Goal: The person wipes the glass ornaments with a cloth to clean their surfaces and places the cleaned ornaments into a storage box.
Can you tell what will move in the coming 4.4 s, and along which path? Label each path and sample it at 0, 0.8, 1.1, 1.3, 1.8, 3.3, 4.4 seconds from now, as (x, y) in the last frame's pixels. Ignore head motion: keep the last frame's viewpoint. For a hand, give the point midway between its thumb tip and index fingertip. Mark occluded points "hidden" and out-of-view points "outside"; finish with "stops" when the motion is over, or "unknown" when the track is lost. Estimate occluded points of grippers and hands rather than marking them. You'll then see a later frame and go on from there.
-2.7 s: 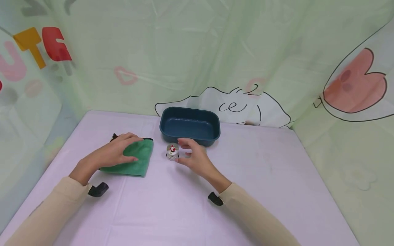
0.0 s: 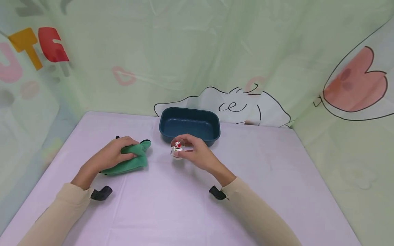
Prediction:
green cleaning cloth: (129, 158) (139, 141) (145, 138) (151, 137) (165, 135) (167, 137) (166, 139)
snow globe with red figure: (177, 148) (190, 139) (191, 136) (191, 134) (188, 133) (179, 128) (178, 130)
left hand: (148, 151) (150, 132) (155, 129) (160, 128) (174, 127) stops
right hand: (183, 148) (197, 139) (197, 136) (196, 134) (193, 131) (191, 132) (189, 133)

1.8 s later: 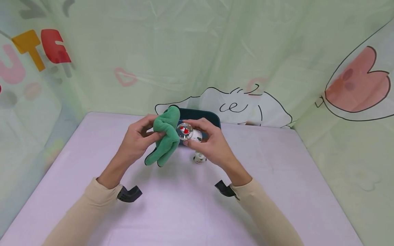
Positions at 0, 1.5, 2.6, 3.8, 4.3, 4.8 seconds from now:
snow globe with red figure: (188, 133) (179, 128) (178, 130) (180, 130) (182, 133) (179, 131)
left hand: (175, 128) (177, 127) (176, 129) (179, 133) (181, 135) (177, 131)

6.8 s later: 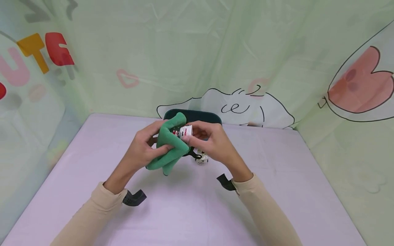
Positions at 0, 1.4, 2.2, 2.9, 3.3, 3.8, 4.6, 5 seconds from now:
left hand: (182, 135) (179, 130) (180, 130) (180, 133) (182, 135) (180, 134) (177, 129) (177, 125)

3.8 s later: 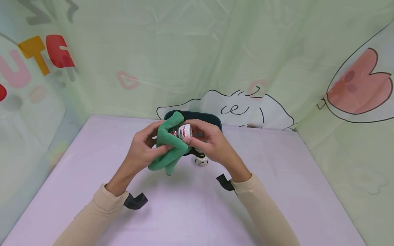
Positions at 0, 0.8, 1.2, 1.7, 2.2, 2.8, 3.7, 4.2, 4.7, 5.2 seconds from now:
left hand: (180, 135) (177, 130) (176, 126) (180, 130) (180, 132) (182, 137) (180, 134) (179, 132) (181, 132) (181, 134)

